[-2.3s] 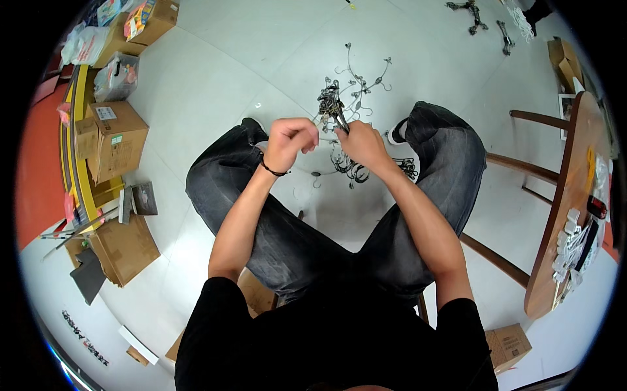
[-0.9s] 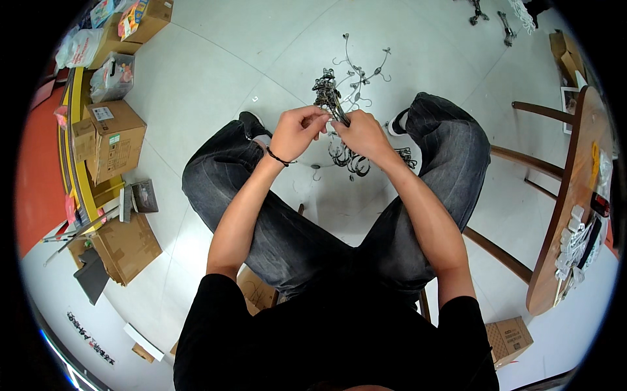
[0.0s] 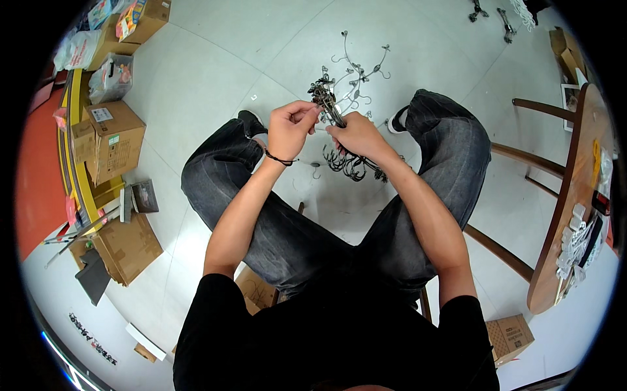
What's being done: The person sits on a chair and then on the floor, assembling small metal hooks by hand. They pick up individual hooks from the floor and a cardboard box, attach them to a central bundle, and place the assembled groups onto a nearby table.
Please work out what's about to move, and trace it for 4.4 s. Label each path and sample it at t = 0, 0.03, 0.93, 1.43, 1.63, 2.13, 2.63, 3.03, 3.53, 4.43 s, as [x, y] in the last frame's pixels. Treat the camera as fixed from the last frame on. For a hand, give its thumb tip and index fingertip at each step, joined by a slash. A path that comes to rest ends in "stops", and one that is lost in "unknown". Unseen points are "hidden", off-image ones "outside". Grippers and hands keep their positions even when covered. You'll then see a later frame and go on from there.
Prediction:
bundle of metal clip hangers: [347, 131] [347, 131] [348, 130] [348, 130] [350, 130] [364, 118] [343, 126] [324, 120] [351, 113] [349, 151]
left hand: [319, 112]/[322, 111] [318, 111]/[321, 110] [324, 115]/[327, 117] [307, 105]/[308, 105] [314, 109]/[313, 109] [315, 128]/[326, 136] [257, 94]/[274, 80] [275, 70]/[270, 60] [283, 67]/[306, 85] [320, 150]/[323, 150]
right hand: [331, 130]/[340, 141] [330, 130]/[340, 141] [333, 127]/[343, 132] [336, 126]/[347, 130] [336, 124]/[348, 130] [345, 102]/[346, 119] [326, 113]/[328, 126] [313, 110]/[319, 117] [343, 106]/[351, 106] [340, 159]/[345, 153]

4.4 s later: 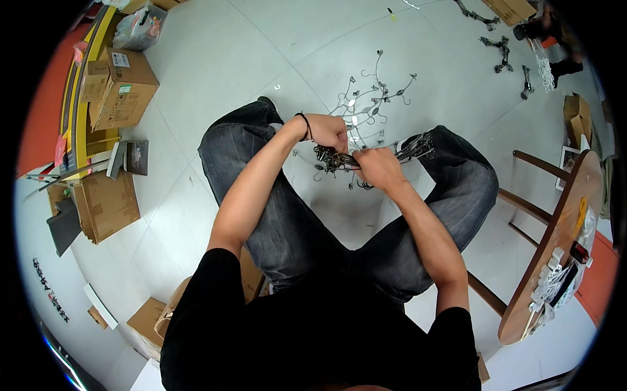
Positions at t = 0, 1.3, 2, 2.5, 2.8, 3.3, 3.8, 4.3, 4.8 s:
bundle of metal clip hangers: [366, 160] [366, 142] [401, 123] [402, 113] [367, 100] [359, 156] [360, 138] [368, 129] [342, 124]
left hand: [341, 152]/[342, 153] [336, 118]/[335, 120] [378, 168]/[374, 149] [374, 149]/[379, 136] [327, 129]/[339, 110] [318, 162]/[341, 151] [312, 77]/[336, 87] [317, 68]/[342, 67] [343, 86]/[343, 84]
right hand: [356, 165]/[362, 162] [358, 139]/[362, 143] [415, 101]/[410, 100] [427, 97]/[412, 97] [398, 122]/[416, 91] [368, 178]/[377, 165] [366, 161]/[371, 157] [367, 157]/[367, 151] [334, 154]/[348, 140]

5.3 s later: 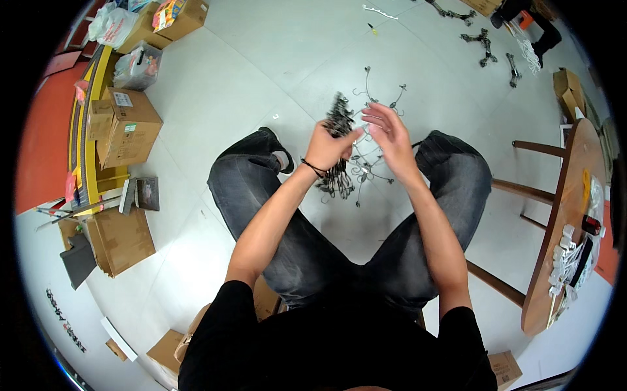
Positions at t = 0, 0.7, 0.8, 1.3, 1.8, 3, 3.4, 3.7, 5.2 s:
bundle of metal clip hangers: [336, 147] [354, 174] [347, 173] [346, 180] [338, 153] [341, 158] [333, 157] [332, 157] [328, 144]
thin yellow rubber band: hidden hidden hidden hidden hidden [453, 164] [389, 172] [394, 122] hidden
left hand: [360, 133]/[351, 139] [380, 185]/[364, 176] [376, 184]/[361, 174] [377, 182]/[369, 170] [364, 149]/[350, 149] [367, 154]/[355, 147] [362, 152]/[350, 144] [364, 149]/[349, 146] [358, 130]/[346, 127]
right hand: [369, 129]/[372, 105] [412, 107]/[385, 99] [390, 116]/[362, 113] [358, 136]/[344, 138] [594, 167]/[593, 167] [468, 156]/[454, 158] [394, 165]/[390, 150] [404, 119]/[403, 111] [379, 121]/[379, 103]

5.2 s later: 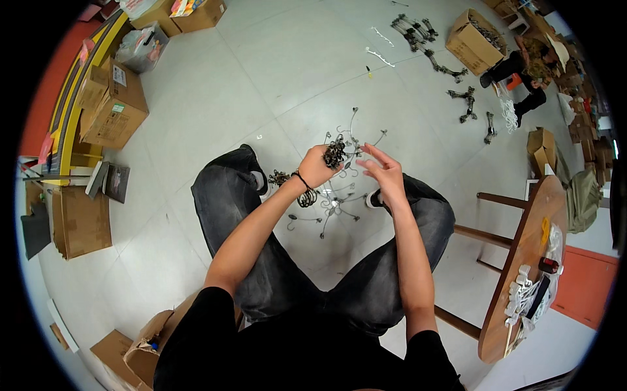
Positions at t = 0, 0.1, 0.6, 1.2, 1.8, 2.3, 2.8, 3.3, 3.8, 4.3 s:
bundle of metal clip hangers: [313, 174] [315, 176] [312, 182] [315, 184] [317, 171] [327, 166] [343, 167] [318, 166] [321, 165] [325, 165]
thin yellow rubber band: hidden hidden hidden hidden hidden hidden hidden [341, 169] [387, 155] [368, 142]
left hand: [343, 166]/[332, 161] [345, 171]/[336, 164] [334, 192]/[332, 184] [335, 183]/[339, 141] [340, 151]/[340, 144] [347, 157]/[344, 153] [348, 181]/[347, 169] [333, 163]/[332, 165] [337, 159]/[333, 163] [334, 152]/[336, 155]
right hand: [365, 161]/[367, 144] [357, 168]/[366, 145] [340, 202]/[342, 169] [332, 186]/[347, 145] [327, 180]/[336, 164] [324, 175]/[333, 171] [344, 157]/[340, 161] [347, 170]/[354, 167] [394, 154]/[384, 150] [362, 147]/[370, 135]

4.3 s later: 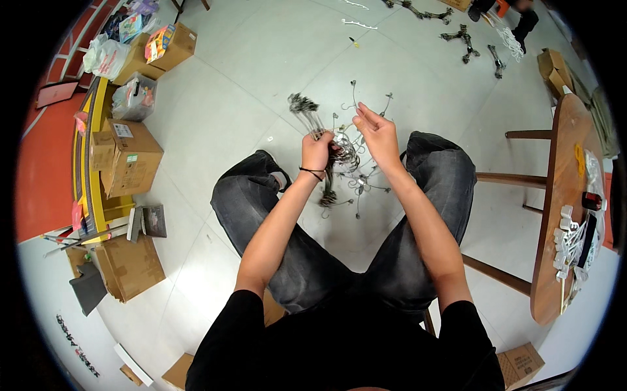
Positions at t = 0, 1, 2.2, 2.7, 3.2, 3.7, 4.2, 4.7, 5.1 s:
bundle of metal clip hangers: [326, 149] [340, 174] [340, 153] [362, 157] [379, 165] [403, 230] [393, 243] [410, 193] [192, 138]
thin yellow rubber band: [359, 112] [356, 171] hidden hidden hidden hidden hidden hidden hidden
left hand: [331, 133]/[334, 135] [340, 182]/[344, 172] [263, 109]/[283, 108] [312, 128]/[321, 123] [291, 109]/[285, 109] [236, 124]/[244, 118] [244, 121]/[248, 116] [277, 102]/[281, 100] [285, 108]/[291, 105]
right hand: [354, 120]/[359, 104] [361, 172]/[365, 174] [348, 177]/[350, 173] [360, 172]/[364, 165] [366, 186]/[373, 187] [386, 229]/[390, 231] [373, 236]/[378, 240] [391, 194]/[394, 197] [218, 152]/[220, 132]

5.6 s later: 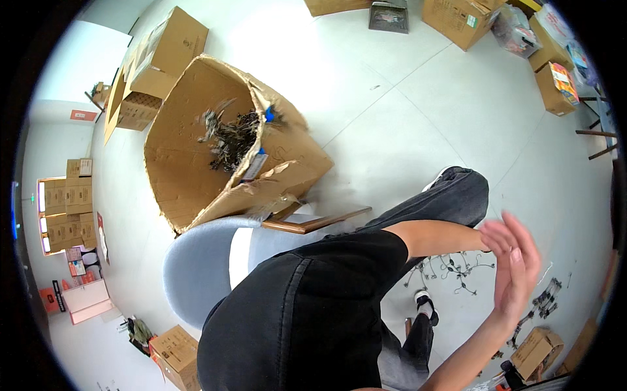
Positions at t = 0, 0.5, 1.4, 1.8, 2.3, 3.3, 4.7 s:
single metal clip hanger: hidden hidden [389, 217] [394, 229] [472, 322] [459, 317] [493, 313]
single metal clip hanger: [407, 259] [407, 259] [407, 259] [407, 259] [407, 259] [443, 274] [485, 305]
left hand: [505, 241]/[505, 246] [489, 244]/[486, 242] [392, 220]/[386, 214] [400, 235]/[397, 231] [480, 301]/[475, 302] [434, 267]/[432, 265] [501, 269]/[503, 269]
right hand: [518, 247]/[506, 210] [472, 326]/[470, 318] [446, 314]/[450, 312] [460, 310]/[464, 311] [481, 322]/[471, 319] [466, 317]/[460, 317] [498, 313]/[504, 300]

